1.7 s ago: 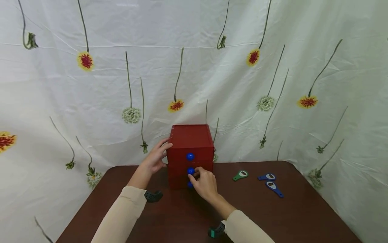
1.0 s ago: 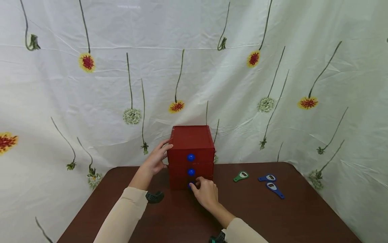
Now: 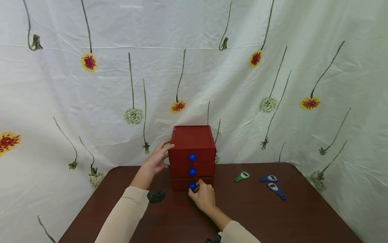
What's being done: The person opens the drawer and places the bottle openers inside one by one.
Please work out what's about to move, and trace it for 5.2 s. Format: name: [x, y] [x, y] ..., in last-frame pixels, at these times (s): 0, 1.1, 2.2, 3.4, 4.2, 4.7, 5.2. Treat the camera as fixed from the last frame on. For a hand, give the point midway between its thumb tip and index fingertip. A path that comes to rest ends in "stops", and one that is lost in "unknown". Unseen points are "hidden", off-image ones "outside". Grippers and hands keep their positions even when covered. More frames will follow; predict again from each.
red bottom drawer with blue knob: [192, 184] [192, 190] [192, 196] [192, 201] stops
right hand: [184, 188] [184, 199] [184, 212] [185, 224] [191, 205] [205, 178] [220, 169]

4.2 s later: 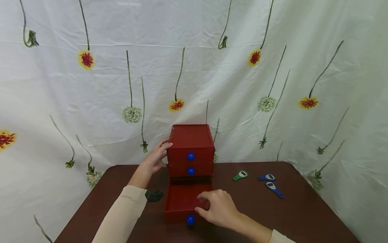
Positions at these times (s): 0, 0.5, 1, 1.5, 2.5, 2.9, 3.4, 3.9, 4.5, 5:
green bottle opener: [241, 175] [241, 175] [241, 175] [241, 175] [237, 176] [238, 172] [233, 167] [225, 168] [215, 177] [197, 184]
right hand: [189, 204] [204, 177] [218, 168] [228, 168] [231, 176] [230, 172] [226, 166] [218, 168] [208, 177] [191, 183]

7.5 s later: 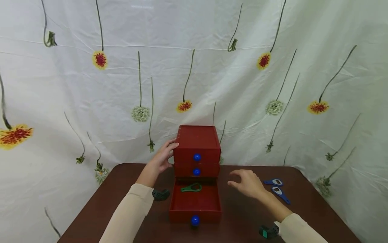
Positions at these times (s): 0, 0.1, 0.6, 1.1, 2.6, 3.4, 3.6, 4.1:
blue bottle opener: [281, 194] [281, 194] [281, 194] [281, 194] [279, 189] [262, 179] [259, 178] [250, 177]
right hand: [221, 178] [225, 177] [243, 178] [258, 185] [266, 185] [249, 178] [247, 177] [237, 176]

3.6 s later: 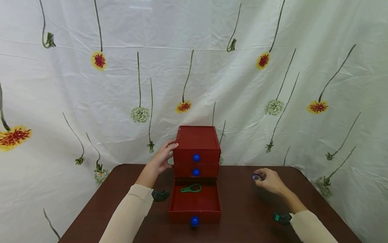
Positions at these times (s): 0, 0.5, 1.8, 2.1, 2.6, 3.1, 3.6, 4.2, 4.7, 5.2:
blue bottle opener: [259, 178] [249, 177] [220, 185] [208, 189] [191, 193] [187, 202] stops
right hand: [246, 177] [237, 176] [207, 185] [195, 189] [178, 194] [178, 192] [190, 184] [213, 174] [232, 166] [249, 166]

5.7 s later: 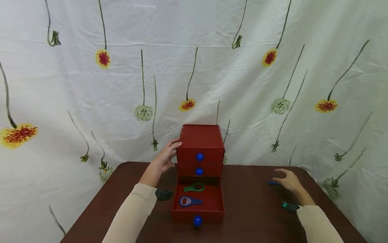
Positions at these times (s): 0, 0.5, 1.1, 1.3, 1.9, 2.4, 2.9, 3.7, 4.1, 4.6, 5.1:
blue bottle opener: [275, 183] [273, 182] [267, 179] [265, 176] [254, 172] [241, 173] [224, 181] [203, 191] [206, 194] stops
right hand: [265, 174] [265, 181] [257, 179] [255, 176] [244, 170] [230, 173] [214, 181] [196, 188] [196, 186] [194, 213] [192, 227]

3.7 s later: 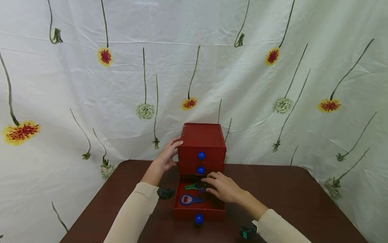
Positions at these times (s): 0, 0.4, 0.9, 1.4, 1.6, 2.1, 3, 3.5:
red bottom drawer with blue knob: [199, 200] [199, 200] [199, 200] [200, 200] [199, 199] [200, 196] [201, 191] [201, 187]
right hand: [197, 186] [197, 185] [195, 212] [193, 225] [192, 222] [193, 216] [194, 203] [193, 195]

